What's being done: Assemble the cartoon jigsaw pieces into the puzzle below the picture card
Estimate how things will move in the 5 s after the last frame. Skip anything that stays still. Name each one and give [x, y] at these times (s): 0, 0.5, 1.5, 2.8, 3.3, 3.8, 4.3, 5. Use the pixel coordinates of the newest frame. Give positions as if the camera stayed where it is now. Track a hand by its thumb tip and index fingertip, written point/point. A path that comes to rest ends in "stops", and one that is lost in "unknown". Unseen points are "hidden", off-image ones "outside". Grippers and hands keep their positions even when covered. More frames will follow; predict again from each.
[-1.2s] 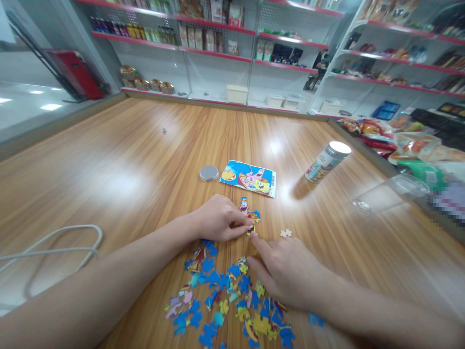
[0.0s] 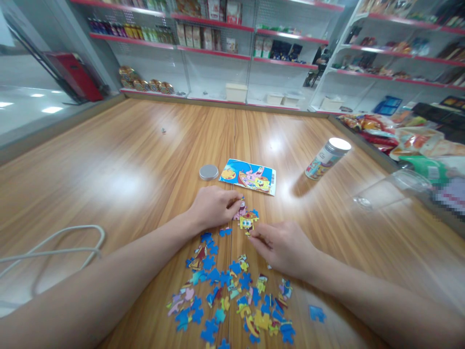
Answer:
left hand: [240, 202]/[239, 200] [245, 203]/[241, 190] [243, 221]/[235, 224] [249, 209]/[243, 210] [261, 231]/[256, 233] [254, 226]/[250, 227] [233, 198]/[245, 200] [238, 203]/[243, 211]
right hand: [253, 238]/[256, 241] [253, 238]/[249, 224] [257, 234]/[255, 236] [258, 237]/[259, 242] [267, 236]/[265, 252] [259, 238]/[263, 253] [275, 206]/[281, 234] [290, 217]/[283, 207]

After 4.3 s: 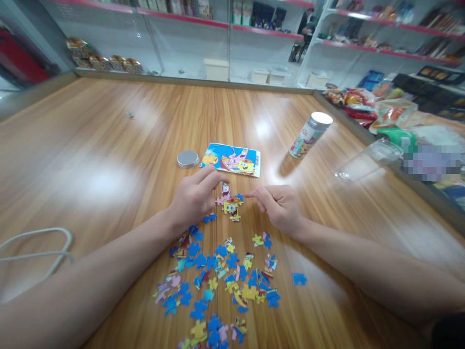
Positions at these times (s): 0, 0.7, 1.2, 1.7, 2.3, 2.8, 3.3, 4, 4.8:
yellow patterned jigsaw piece with white back: hidden [269, 211] [259, 211] [251, 212] [240, 207] [239, 212] [242, 219] [232, 245] hidden
left hand: [215, 183]/[228, 184] [222, 188]/[227, 195] [223, 192]/[227, 202] [225, 190]/[228, 197] [223, 190]/[230, 195] [238, 203]/[241, 190] [238, 203]/[239, 193] [240, 203]/[241, 193] [241, 200]/[234, 199]
right hand: [258, 186]/[266, 214] [275, 196]/[267, 187] [262, 207]/[253, 213] [263, 216]/[256, 212] [240, 217]/[240, 209] [243, 217]/[242, 215] [248, 225]/[248, 226] [242, 251]/[239, 257] [254, 214]/[237, 195]

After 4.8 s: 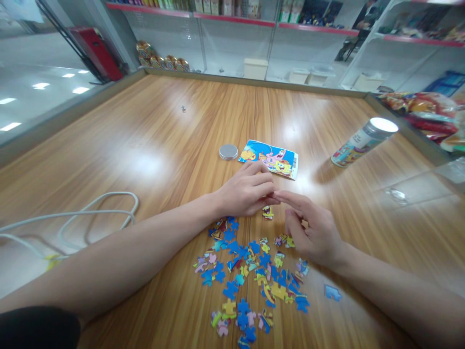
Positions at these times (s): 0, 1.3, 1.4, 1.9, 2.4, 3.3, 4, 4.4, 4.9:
pink patterned jigsaw piece: [278, 241] [278, 241] [278, 241] hidden hidden [279, 241] [271, 240] [268, 241] [273, 248]
left hand: [277, 199]/[268, 198] [274, 190]/[255, 195] [274, 190]/[256, 195] [267, 201]/[271, 201] [263, 189]/[270, 184] [268, 200]/[270, 192] stops
right hand: [288, 215]/[277, 194] [278, 226]/[273, 222] [276, 229]/[271, 227] [268, 244]/[265, 244] [269, 239]/[265, 239] [282, 236]/[280, 237] [283, 241]/[285, 236] [274, 242]/[274, 227] [273, 262]/[271, 250]

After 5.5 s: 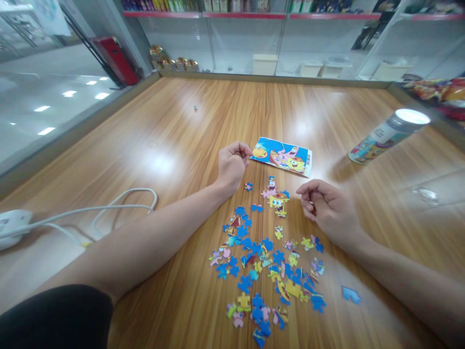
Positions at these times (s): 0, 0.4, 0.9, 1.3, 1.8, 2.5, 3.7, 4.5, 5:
left hand: [246, 158]/[250, 156] [245, 161]/[249, 154] [244, 162]/[248, 158] [242, 164]/[248, 160] [255, 167]/[269, 160] [257, 171]/[261, 169] [294, 207]/[269, 196] [295, 195]/[272, 195] [290, 188]/[270, 193]
right hand: [307, 191]/[298, 195] [310, 204]/[313, 199] [298, 206]/[287, 204] [284, 213]/[275, 201] [284, 212]/[278, 200] [293, 192]/[291, 179] [289, 214]/[279, 197] [290, 212]/[279, 194] [292, 211]/[283, 189]

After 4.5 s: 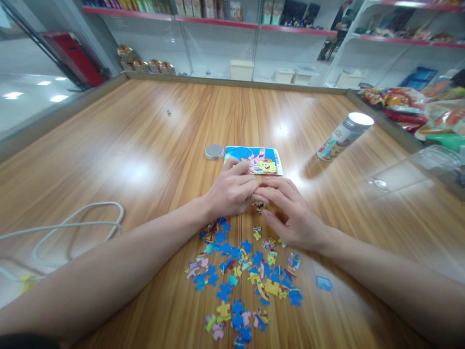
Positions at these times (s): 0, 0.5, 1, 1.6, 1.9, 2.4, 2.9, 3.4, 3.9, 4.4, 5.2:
yellow jigsaw piece: [284, 241] [284, 241] [284, 241] [284, 241] [284, 241] [284, 241] [284, 241] [284, 241] [284, 241] [268, 204] [266, 199]
left hand: [270, 195]/[249, 197] [265, 189]/[248, 194] [240, 168]/[252, 172] [236, 172]/[249, 173] [236, 174]/[249, 180] [246, 180]/[251, 193] [244, 180]/[251, 193] [244, 181]/[250, 192] [244, 182]/[250, 193] [245, 181]/[251, 192] [260, 199]/[262, 196]
right hand: [267, 212]/[255, 195] [269, 211]/[258, 191] [281, 200]/[267, 198] [281, 207]/[264, 218] [280, 206]/[265, 213] [278, 205]/[261, 209] [277, 204]/[262, 209] [282, 208]/[269, 209] [288, 240]/[289, 242] [270, 204]/[271, 204] [268, 200]/[273, 201]

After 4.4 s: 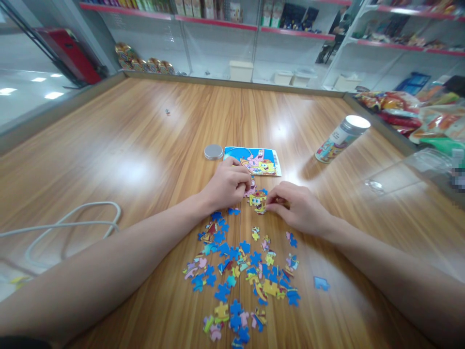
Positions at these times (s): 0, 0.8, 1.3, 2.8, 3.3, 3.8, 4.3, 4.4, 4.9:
left hand: [243, 182]/[249, 193] [259, 199]/[260, 197] [260, 199]/[261, 197] [260, 199]/[260, 197] [259, 199]/[260, 197] [252, 190]/[259, 192] [245, 185]/[253, 192] [246, 185]/[253, 193] [244, 190]/[250, 201]
right hand: [268, 204]/[269, 205] [267, 200]/[271, 202] [268, 199]/[265, 200] [268, 206]/[263, 207] [270, 205]/[268, 205] [276, 200]/[269, 191] [271, 202]/[265, 197] [271, 201]/[265, 197] [265, 215]/[259, 210]

